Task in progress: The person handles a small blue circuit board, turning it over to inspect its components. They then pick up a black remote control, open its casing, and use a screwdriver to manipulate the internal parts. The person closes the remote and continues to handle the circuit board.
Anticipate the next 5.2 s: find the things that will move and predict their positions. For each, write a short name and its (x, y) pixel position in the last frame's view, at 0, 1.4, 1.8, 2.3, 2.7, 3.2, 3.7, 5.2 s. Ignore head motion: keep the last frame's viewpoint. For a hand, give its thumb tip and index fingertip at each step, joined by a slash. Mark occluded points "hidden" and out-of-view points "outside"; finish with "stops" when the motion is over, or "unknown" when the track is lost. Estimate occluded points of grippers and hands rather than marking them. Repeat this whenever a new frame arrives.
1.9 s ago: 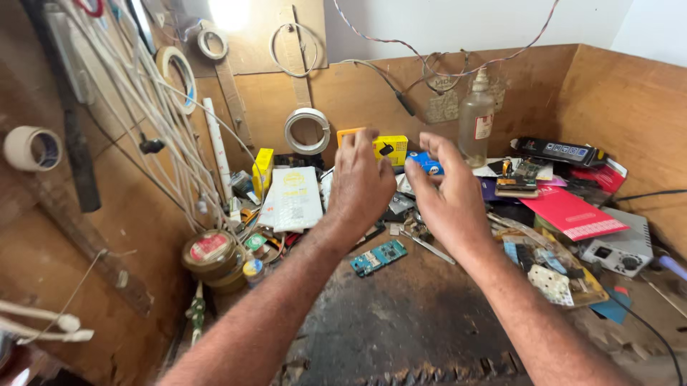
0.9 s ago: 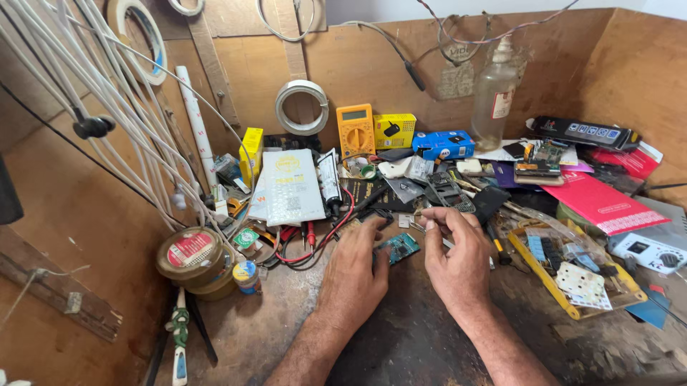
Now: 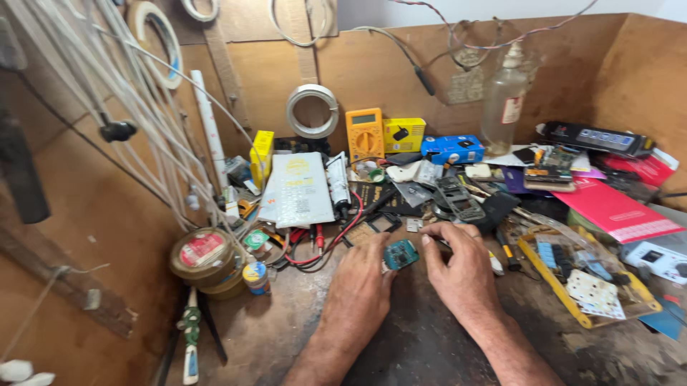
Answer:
small blue circuit board: (395, 256) (389, 258) (383, 253) (377, 255) (376, 254) (373, 256) (383, 247) (375, 221)
left hand: (391, 273)/(384, 232) (386, 261)/(385, 242) (379, 257)/(375, 238) (378, 261)/(375, 238) (378, 261)/(377, 239) (373, 261)/(371, 238) (376, 255)/(377, 238) (371, 232)/(365, 219)
right hand: (426, 239)/(426, 231) (417, 232)/(410, 220) (398, 255)/(398, 240) (397, 257)/(396, 242) (396, 255)/(396, 240) (396, 252)/(394, 240) (401, 245)/(397, 237) (407, 227)/(402, 217)

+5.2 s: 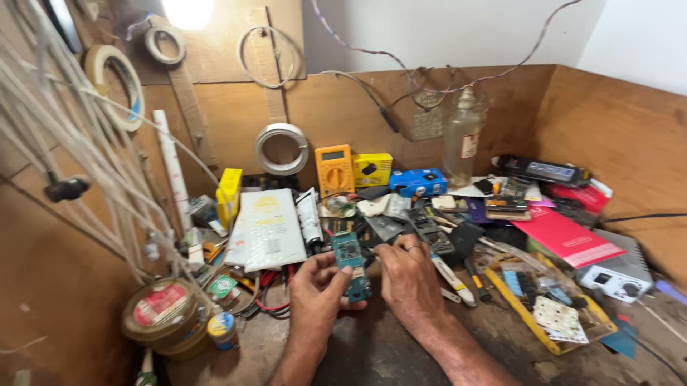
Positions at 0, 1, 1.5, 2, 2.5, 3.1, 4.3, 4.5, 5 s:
small blue circuit board: (351, 267) (359, 279) (355, 278) (354, 270) (350, 267) (349, 262) (352, 258) (348, 257) (339, 256)
small silver metal shield cover: hidden (374, 258) (380, 257) (400, 247) (389, 255) (377, 256) (363, 255) (373, 248) (362, 257)
left hand: (347, 268)/(341, 254) (354, 284)/(339, 248) (351, 273)/(338, 258) (350, 275)/(327, 250) (351, 275)/(339, 257) (334, 268)/(344, 246) (339, 260)/(343, 255) (337, 259)/(346, 251) (346, 264)/(337, 241)
right hand: (383, 261)/(378, 251) (382, 258)/(378, 248) (382, 260)/(380, 249) (403, 248)/(402, 242) (388, 257)/(388, 246) (377, 262)/(375, 243) (369, 257)/(364, 245) (380, 252)/(375, 236) (365, 272)/(363, 247)

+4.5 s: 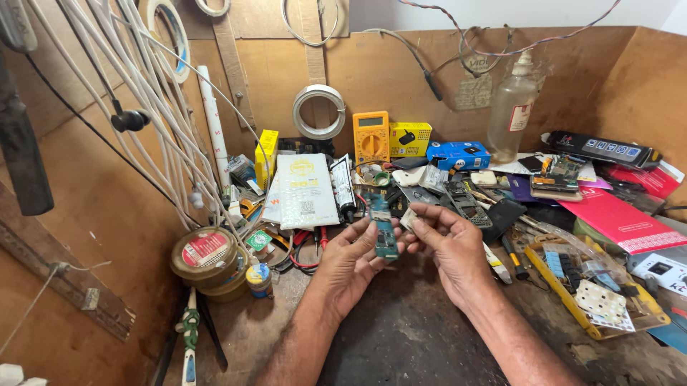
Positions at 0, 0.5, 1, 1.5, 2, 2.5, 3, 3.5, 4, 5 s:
small blue circuit board: (382, 226) (374, 225) (368, 231) stops
small silver metal shield cover: (409, 219) (396, 227) (395, 227) (392, 230) (382, 235) stops
left hand: (372, 226)/(380, 220) (381, 233)/(372, 210) (365, 228)/(370, 218) (367, 231)/(369, 218) (366, 231)/(366, 214) (366, 230)/(367, 212) (357, 227)/(368, 215) (359, 225)/(369, 216) (358, 226)/(369, 218) (350, 222)/(362, 217)
right hand: (415, 223)/(411, 208) (398, 243)/(397, 218) (397, 242)/(396, 215) (393, 242)/(395, 220) (384, 247)/(382, 223) (384, 248)/(382, 224) (386, 247)/(384, 227) (385, 247)/(383, 228) (384, 248)/(382, 226) (392, 234)/(390, 219)

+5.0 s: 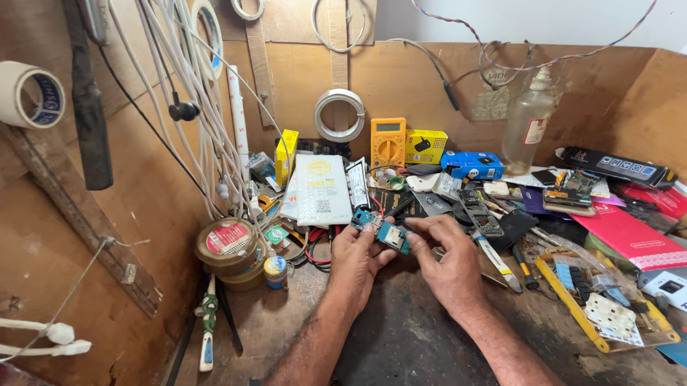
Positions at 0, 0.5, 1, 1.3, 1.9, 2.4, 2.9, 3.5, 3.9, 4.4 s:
small silver metal shield cover: (394, 236) (393, 236) (397, 240) (398, 242) (399, 243) (400, 244) (401, 245) stops
left hand: (368, 223)/(379, 218) (364, 221)/(380, 220) (376, 223)/(388, 217) (378, 224)/(389, 218) (380, 225)/(391, 222) (378, 225)/(390, 223) (377, 227)/(387, 225) stops
right hand: (409, 236)/(408, 221) (392, 250)/(399, 225) (393, 254)/(406, 232) (395, 256)/(407, 234) (396, 258)/(410, 234) (399, 253)/(411, 237) (409, 242)/(409, 234) stops

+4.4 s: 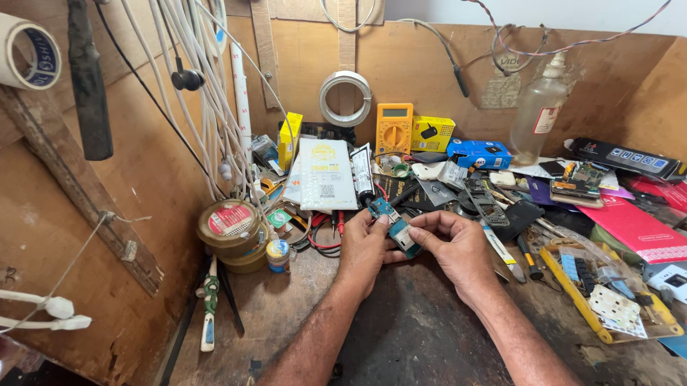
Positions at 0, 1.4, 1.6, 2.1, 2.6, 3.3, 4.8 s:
small silver metal shield cover: (406, 238) (404, 239) (403, 238) (403, 237) (403, 236) (407, 234) (400, 222)
left hand: (385, 215)/(395, 216) (385, 215)/(395, 218) (385, 216)/(395, 217) (386, 216)/(396, 216) (396, 225)/(398, 217) (399, 230)/(398, 218) (380, 211)/(380, 205)

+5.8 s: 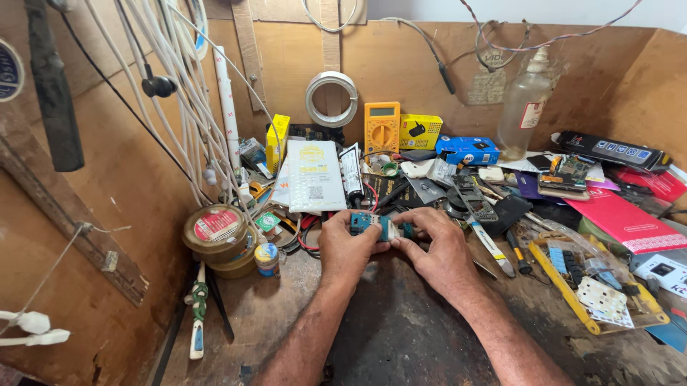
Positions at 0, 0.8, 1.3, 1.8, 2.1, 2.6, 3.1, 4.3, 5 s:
small blue circuit board: (381, 226) (383, 228) (377, 224) (391, 230) (390, 233) (394, 243) (392, 243) (391, 245) (393, 236)
left hand: (377, 225)/(374, 218) (380, 226)/(375, 217) (372, 222)/(369, 215) (386, 223)/(383, 213) (387, 228)/(388, 218) (391, 224)/(393, 224) (389, 224)/(385, 224) (390, 228)/(386, 227) (382, 216)/(391, 222)
right hand: (395, 242)/(395, 219) (395, 244)/(399, 222) (405, 229)/(403, 213) (414, 218)/(415, 205) (406, 221)/(409, 205) (401, 229)/(410, 203) (402, 231)/(404, 213) (407, 223)/(405, 224) (410, 219)/(402, 216)

